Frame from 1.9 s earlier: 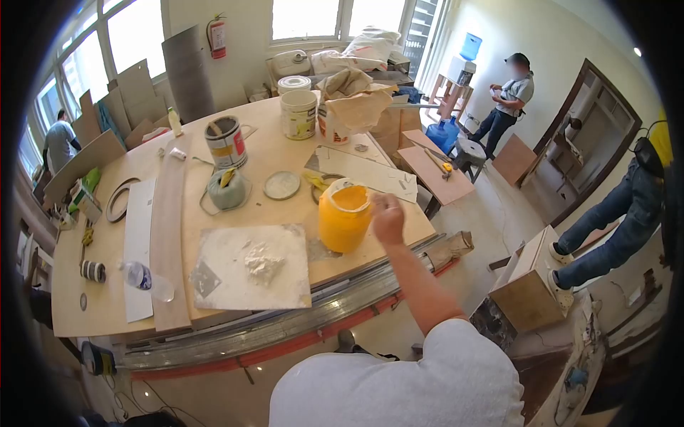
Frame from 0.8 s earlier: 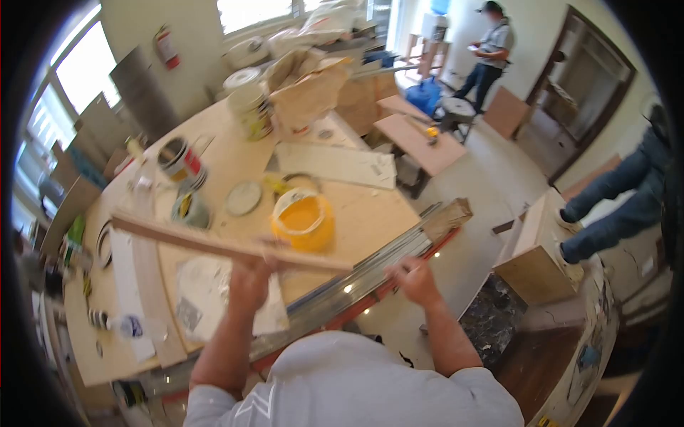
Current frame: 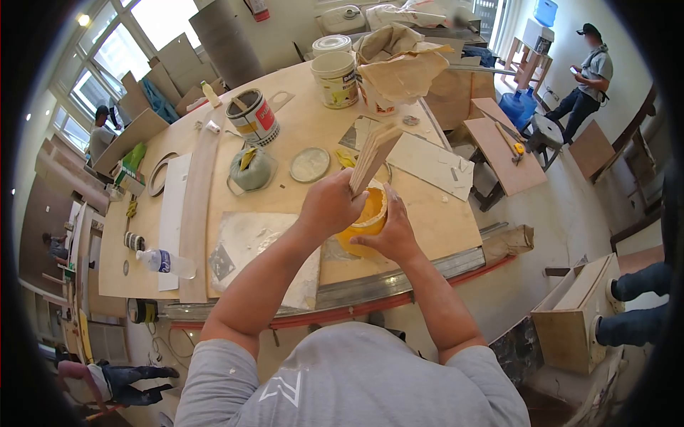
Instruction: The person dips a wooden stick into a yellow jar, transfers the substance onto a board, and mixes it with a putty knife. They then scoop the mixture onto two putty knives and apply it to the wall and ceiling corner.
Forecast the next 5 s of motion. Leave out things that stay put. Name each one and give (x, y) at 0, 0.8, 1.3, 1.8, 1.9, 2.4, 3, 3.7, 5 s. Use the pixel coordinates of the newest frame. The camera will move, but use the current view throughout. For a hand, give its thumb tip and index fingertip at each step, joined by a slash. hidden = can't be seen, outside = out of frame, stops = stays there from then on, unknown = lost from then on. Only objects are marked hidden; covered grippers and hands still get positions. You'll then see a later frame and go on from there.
long wooden stick: (367, 169) (284, 177) (208, 203) (154, 243) (159, 247) (163, 245) (164, 257) (159, 264) (179, 263)
metal putty knife: (221, 263) (221, 263) (221, 263) (221, 263) (221, 263) (221, 263) (225, 262) (229, 262) (269, 255)
left hand: (365, 195)/(357, 183) (320, 177)/(317, 178) (224, 190)/(230, 189) (165, 233)/(173, 230) (170, 236)/(177, 233) (171, 236)/(177, 233) (173, 247)/(177, 244) (169, 253)/(171, 250) (202, 260)/(202, 258)
right hand: (354, 241)/(390, 186) (355, 241)/(391, 186) (366, 238)/(394, 192) (214, 307)/(214, 286) (206, 291)/(209, 268) (212, 288)/(210, 261) (206, 284)/(209, 258) (202, 258)/(208, 255) (258, 252)/(266, 246)

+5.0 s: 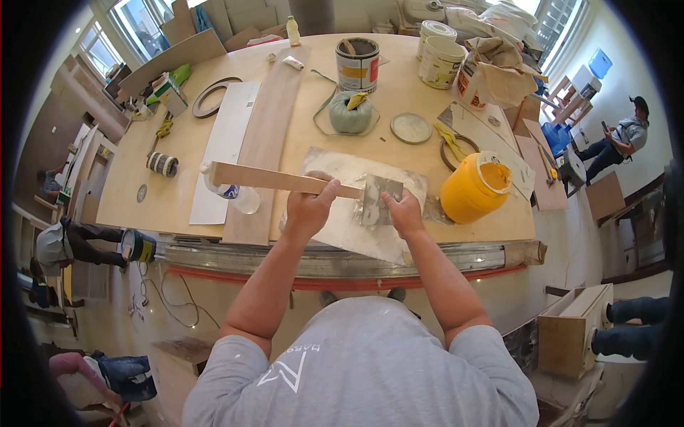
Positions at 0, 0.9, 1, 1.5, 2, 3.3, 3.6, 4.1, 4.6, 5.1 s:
long wooden stick: (291, 183) (300, 207) (297, 207) (286, 180) (293, 177) (265, 193) (251, 207) (321, 214) (339, 206) (302, 190)
metal putty knife: (382, 201) (390, 199) (387, 199) (391, 197) (386, 198) (376, 188) (370, 204) (376, 204) (380, 211) (393, 179)
left hand: (335, 185)/(330, 183) (343, 211)/(342, 201) (341, 209)/(341, 200) (329, 181)/(320, 176) (332, 174)/(325, 181) (301, 198)/(287, 193) (301, 198)/(290, 195) (350, 208)/(343, 200) (354, 211)/(351, 205) (330, 196)/(319, 190)
right hand: (385, 194)/(389, 189) (390, 193)/(396, 187) (390, 193)/(396, 187) (393, 192)/(400, 187) (387, 193)/(394, 187) (377, 196)/(378, 188) (380, 208)/(377, 206) (380, 214)/(376, 212) (382, 216)/(380, 215) (397, 176)/(397, 167)

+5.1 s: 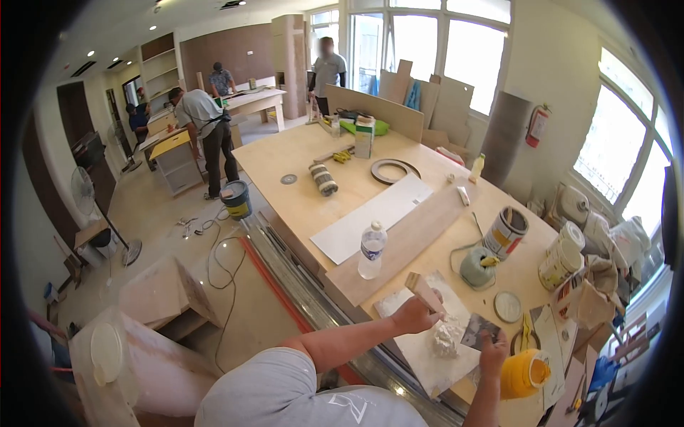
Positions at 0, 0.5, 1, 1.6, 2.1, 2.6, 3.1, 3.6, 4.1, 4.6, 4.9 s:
long wooden stick: (429, 297) (391, 294) (415, 304) (413, 306) (429, 283) (527, 298) (568, 367) (552, 338) (534, 325) (475, 297) (428, 295)
metal putty knife: (480, 332) hidden hidden (521, 380) (510, 397) (534, 404) (531, 399) (522, 402) (521, 404) (508, 390) (482, 364)
left hand: (441, 314)/(439, 305) (412, 313)/(415, 307) (441, 317)/(439, 312) (436, 319)/(431, 308) (456, 302)/(450, 292) (542, 319)/(539, 313) (550, 370)/(554, 366) (544, 360)/(543, 357) (546, 337)/(541, 336) (500, 312)/(494, 318) (448, 315)/(441, 312)
right hand: (485, 331)/(489, 326) (575, 282)/(573, 270) (617, 363)/(618, 357) (536, 380)/(536, 365) (521, 397)/(523, 382) (543, 407)/(542, 399) (543, 400)/(539, 394) (539, 396)/(535, 385) (534, 402)/(534, 393) (520, 392)/(519, 378) (486, 362)/(491, 350)

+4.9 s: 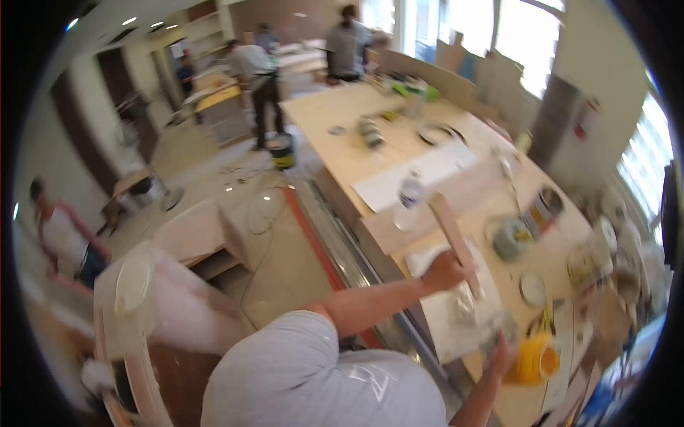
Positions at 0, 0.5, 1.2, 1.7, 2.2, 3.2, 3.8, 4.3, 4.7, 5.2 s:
long wooden stick: (457, 243) (454, 242) (455, 241) (453, 240) (447, 250) (445, 223) (454, 223) (449, 209) (464, 228) (475, 233)
metal putty knife: (498, 334) (480, 300) (484, 303) (478, 300) (490, 303) (489, 305) (484, 298) (480, 306) (475, 301) (481, 312)
left hand: (473, 268)/(467, 264) (473, 264)/(467, 260) (468, 264)/(465, 261) (462, 261)/(456, 255) (460, 277)/(464, 270) (466, 250)/(460, 242) (472, 245)/(462, 243) (468, 233)/(458, 225) (479, 257)/(471, 246) (488, 265)/(483, 253)
right hand: (503, 331)/(509, 322) (485, 298)/(489, 298) (484, 303)/(495, 305) (485, 300)/(495, 294) (490, 306)/(497, 298) (493, 305)/(498, 306) (488, 295)/(494, 298) (478, 310)/(480, 308) (475, 309)/(476, 305) (480, 321)/(482, 317)

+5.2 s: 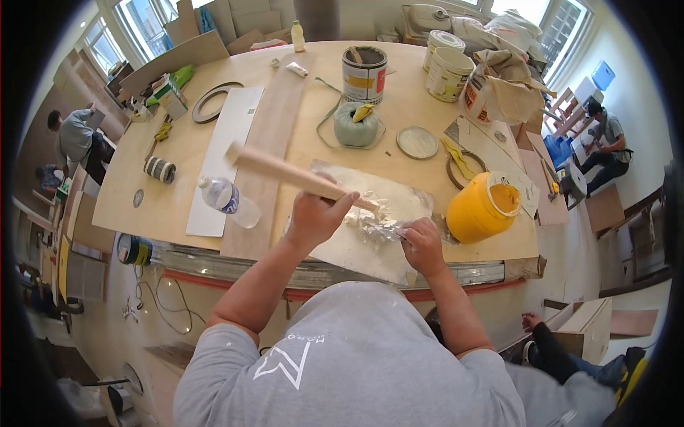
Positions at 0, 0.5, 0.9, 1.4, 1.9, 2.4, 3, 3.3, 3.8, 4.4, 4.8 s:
long wooden stick: (308, 181) (315, 188) (267, 179) (465, 141) (522, 168) (478, 160) (458, 153) (371, 170) (301, 221) (296, 219) (303, 219)
metal putty knife: (395, 231) (411, 234) (475, 227) (502, 248) (502, 245) (499, 245) (501, 247) (481, 246) (393, 223) stops
left hand: (355, 197)/(337, 190) (362, 196)/(351, 188) (313, 178)/(301, 176) (493, 153)/(483, 165) (533, 195)/(520, 191) (499, 164)/(487, 172) (478, 143)/(466, 151) (389, 153)/(377, 156) (337, 209)/(329, 216) (334, 210)/(325, 212) (338, 208)/(329, 209)
right hand: (403, 237)/(402, 235) (423, 241)/(424, 239) (480, 224)/(477, 210) (511, 241)/(509, 228) (513, 240)/(510, 224) (511, 239)/(507, 226) (513, 238)/(507, 230) (491, 244)/(486, 237) (395, 219)/(400, 214) (393, 217)/(401, 214) (398, 214)/(408, 212)

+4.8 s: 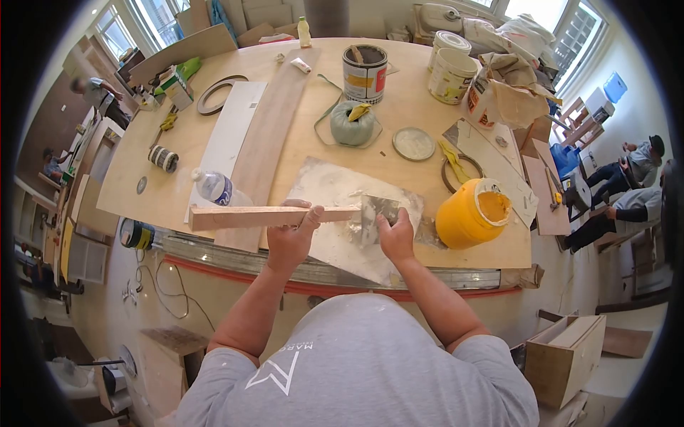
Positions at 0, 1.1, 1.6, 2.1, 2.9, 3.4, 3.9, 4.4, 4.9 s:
long wooden stick: (282, 216) (283, 238) (268, 221) (272, 223) (250, 216) (286, 191) (284, 199) (257, 216) (275, 224)
left hand: (316, 208)/(308, 208) (321, 227)/(313, 223) (287, 215)/(283, 211) (282, 222)/(275, 216) (274, 201)/(260, 195) (286, 188)/(287, 185) (279, 192)/(281, 188) (262, 208)/(257, 206) (272, 219)/(272, 219)
right hand: (382, 216)/(393, 214) (386, 209)/(398, 207) (389, 209)/(400, 205) (381, 213)/(387, 209) (376, 223)/(381, 221) (371, 232)/(369, 227) (379, 231)/(379, 225) (379, 220)/(386, 217) (374, 229)/(380, 224)

